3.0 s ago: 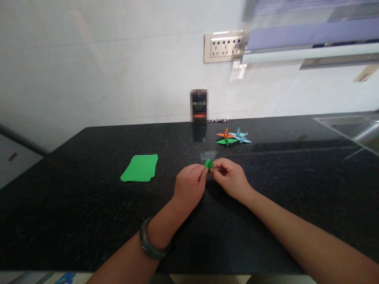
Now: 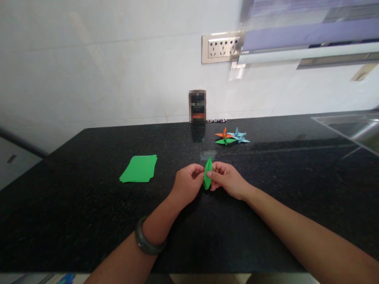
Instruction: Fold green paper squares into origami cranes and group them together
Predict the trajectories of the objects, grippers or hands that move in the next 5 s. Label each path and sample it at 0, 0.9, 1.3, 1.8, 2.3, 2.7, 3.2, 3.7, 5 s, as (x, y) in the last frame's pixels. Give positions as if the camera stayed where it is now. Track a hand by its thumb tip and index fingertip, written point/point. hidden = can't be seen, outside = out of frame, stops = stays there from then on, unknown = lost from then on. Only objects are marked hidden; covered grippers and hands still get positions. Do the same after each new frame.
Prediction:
right hand: (206, 173)/(209, 175) (207, 176)/(210, 180) (208, 172)/(211, 177) (208, 171)/(213, 176) (208, 172)/(212, 165) (208, 172)/(211, 171) (209, 173)/(210, 170) (212, 173)/(211, 175) (212, 170)/(211, 168)

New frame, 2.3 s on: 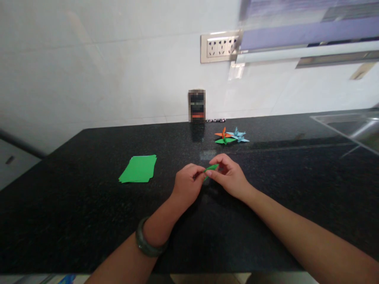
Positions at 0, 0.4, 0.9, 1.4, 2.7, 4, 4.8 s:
partly folded green origami crane: (210, 169) (211, 169) (208, 170) (207, 170) (208, 170) (208, 176) (209, 182)
right hand: (207, 172)/(211, 165) (207, 172)/(210, 171) (208, 173)/(209, 170) (211, 172)/(210, 175) (211, 170)/(210, 168) (210, 171)/(209, 173) (213, 177)/(209, 179)

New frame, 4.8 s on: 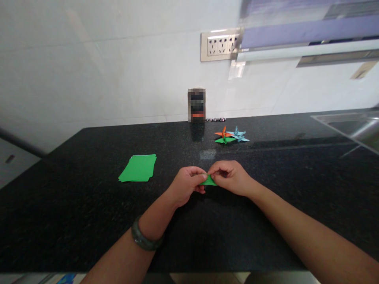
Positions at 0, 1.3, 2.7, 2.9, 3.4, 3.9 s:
partly folded green origami crane: (208, 181) (204, 181) (206, 172) stops
left hand: (210, 177)/(208, 178) (208, 173)/(207, 177) (207, 168)/(205, 172) (205, 167)/(203, 173) (204, 171)/(203, 170) (206, 173)/(206, 173)
right hand: (213, 176)/(208, 178) (213, 177)/(205, 182) (205, 171)/(207, 171) (203, 173)/(207, 172) (207, 170)/(211, 171) (208, 171)/(211, 173)

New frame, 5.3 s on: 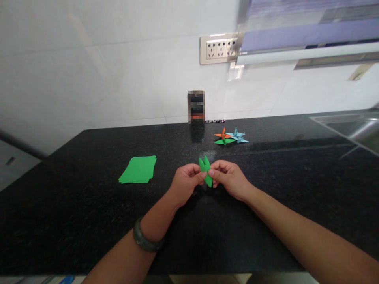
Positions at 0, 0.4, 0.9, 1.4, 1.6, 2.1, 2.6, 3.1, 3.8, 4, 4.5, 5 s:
partly folded green origami crane: (206, 171) (205, 172) (204, 170) (206, 171) (205, 171) (208, 175) (207, 178) (199, 177) (207, 178) (209, 177) (207, 177) (205, 176)
left hand: (208, 173)/(205, 176) (207, 173)/(202, 176) (206, 172)/(202, 174) (208, 174)/(207, 175) (208, 173)/(204, 176) (209, 175)/(206, 178) (209, 173)/(209, 179) (202, 170)/(196, 176) (209, 172)/(209, 179) (208, 169)/(211, 180) (209, 171)/(207, 182) (205, 168)/(204, 182)
right hand: (208, 172)/(208, 173) (207, 176)/(209, 175) (205, 173)/(211, 172) (207, 174)/(209, 175) (206, 173)/(210, 174) (208, 171)/(212, 174) (207, 171)/(206, 177) (208, 179)/(197, 175) (207, 172)/(209, 178) stops

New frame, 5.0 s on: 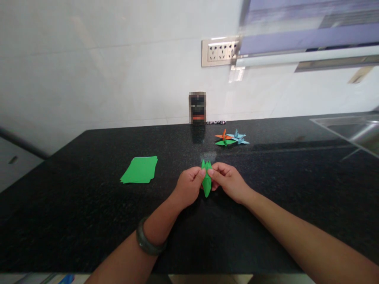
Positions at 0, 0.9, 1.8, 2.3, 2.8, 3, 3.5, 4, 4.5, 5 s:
partly folded green origami crane: (207, 177) (202, 171) (206, 171) (207, 169) (207, 166) (206, 166) (211, 172) (213, 180) (208, 169) (208, 166)
left hand: (206, 170)/(206, 183) (202, 166)/(201, 173) (207, 171)/(205, 183) (209, 172)/(209, 182) (209, 171)/(205, 179) (208, 171)/(205, 179) (211, 174)/(208, 185) (214, 179)/(209, 190) (206, 171)/(203, 182) (206, 168)/(205, 175)
right hand: (207, 172)/(211, 178) (214, 175)/(204, 171) (207, 176)/(210, 182) (209, 174)/(213, 179) (208, 173)/(208, 175) (209, 173)/(209, 177) (207, 174)/(207, 174) (212, 166)/(213, 177) (205, 174)/(213, 182) (206, 174)/(213, 180)

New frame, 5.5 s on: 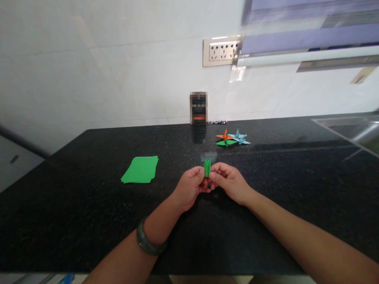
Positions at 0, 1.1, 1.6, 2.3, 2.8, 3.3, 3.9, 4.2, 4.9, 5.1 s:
left hand: (209, 169)/(207, 179) (205, 172)/(205, 167) (206, 173)/(208, 171) (208, 171)/(209, 174) (207, 170)/(206, 181) (210, 172)/(210, 183) (213, 177)/(213, 184) (212, 172)/(212, 180) (214, 179)/(210, 181) (212, 178)/(209, 180)
right hand: (208, 175)/(209, 176) (211, 172)/(213, 174) (211, 173)/(213, 174) (212, 174)/(210, 177) (209, 176)/(210, 177) (210, 171)/(217, 179) (212, 172)/(216, 178) (213, 168)/(212, 168) (212, 178)/(211, 178) (212, 180)/(210, 181)

